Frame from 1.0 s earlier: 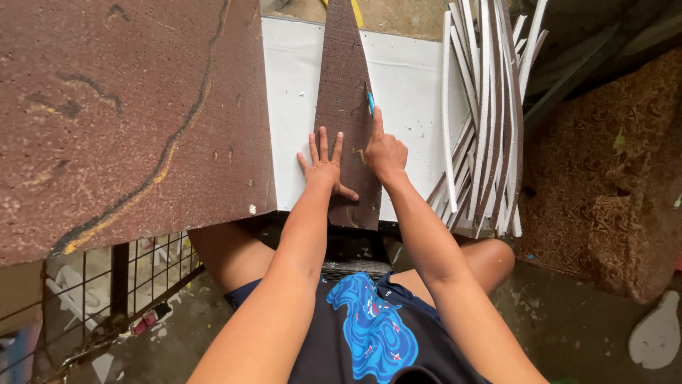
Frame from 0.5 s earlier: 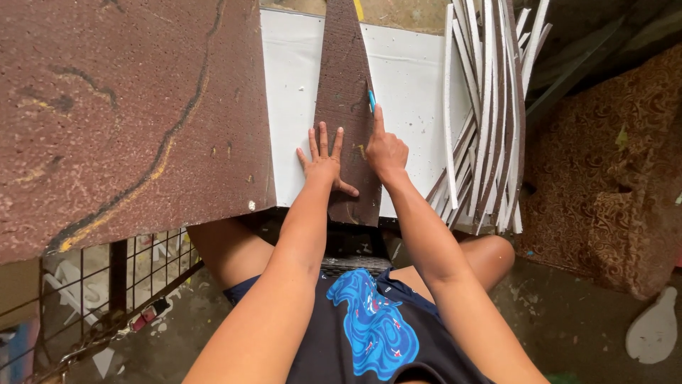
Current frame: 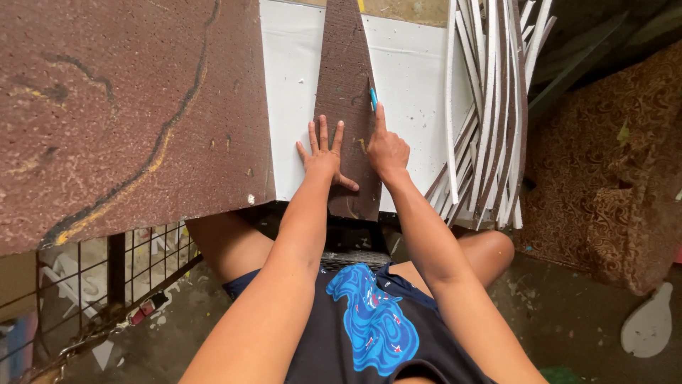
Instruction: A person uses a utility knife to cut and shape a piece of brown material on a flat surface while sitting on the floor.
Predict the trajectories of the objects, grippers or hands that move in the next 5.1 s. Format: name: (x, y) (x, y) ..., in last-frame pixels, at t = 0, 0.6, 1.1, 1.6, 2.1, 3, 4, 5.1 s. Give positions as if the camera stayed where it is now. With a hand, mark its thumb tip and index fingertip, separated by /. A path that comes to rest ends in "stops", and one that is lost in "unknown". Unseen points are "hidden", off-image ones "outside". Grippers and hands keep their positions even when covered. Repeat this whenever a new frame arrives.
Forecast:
blue utility knife: (373, 99) (374, 105) (376, 110) (377, 115) (377, 119) (379, 128) (381, 142) (385, 120)
tapered brown foam piece: (346, 105) (346, 106) (346, 107) (346, 107) (347, 107) (347, 106) (349, 105) (349, 88)
left hand: (358, 190)/(339, 124) (357, 191)/(339, 124) (358, 191)/(339, 124) (358, 191)/(340, 124) (358, 191)/(340, 124) (358, 190)/(340, 123) (358, 189)/(340, 123) (356, 167)/(340, 129)
right hand: (379, 134)/(380, 102) (380, 138)/(382, 108) (380, 144)/(381, 113) (381, 149)/(383, 119) (381, 153)/(383, 124) (381, 161)/(384, 133) (381, 174)/(386, 147) (389, 157)/(389, 124)

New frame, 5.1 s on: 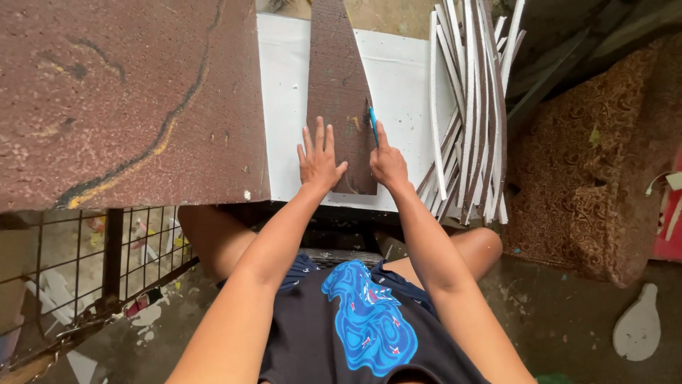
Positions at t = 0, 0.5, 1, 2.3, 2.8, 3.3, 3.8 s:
left hand: (346, 165)/(330, 128) (353, 187)/(344, 133) (349, 186)/(340, 128) stops

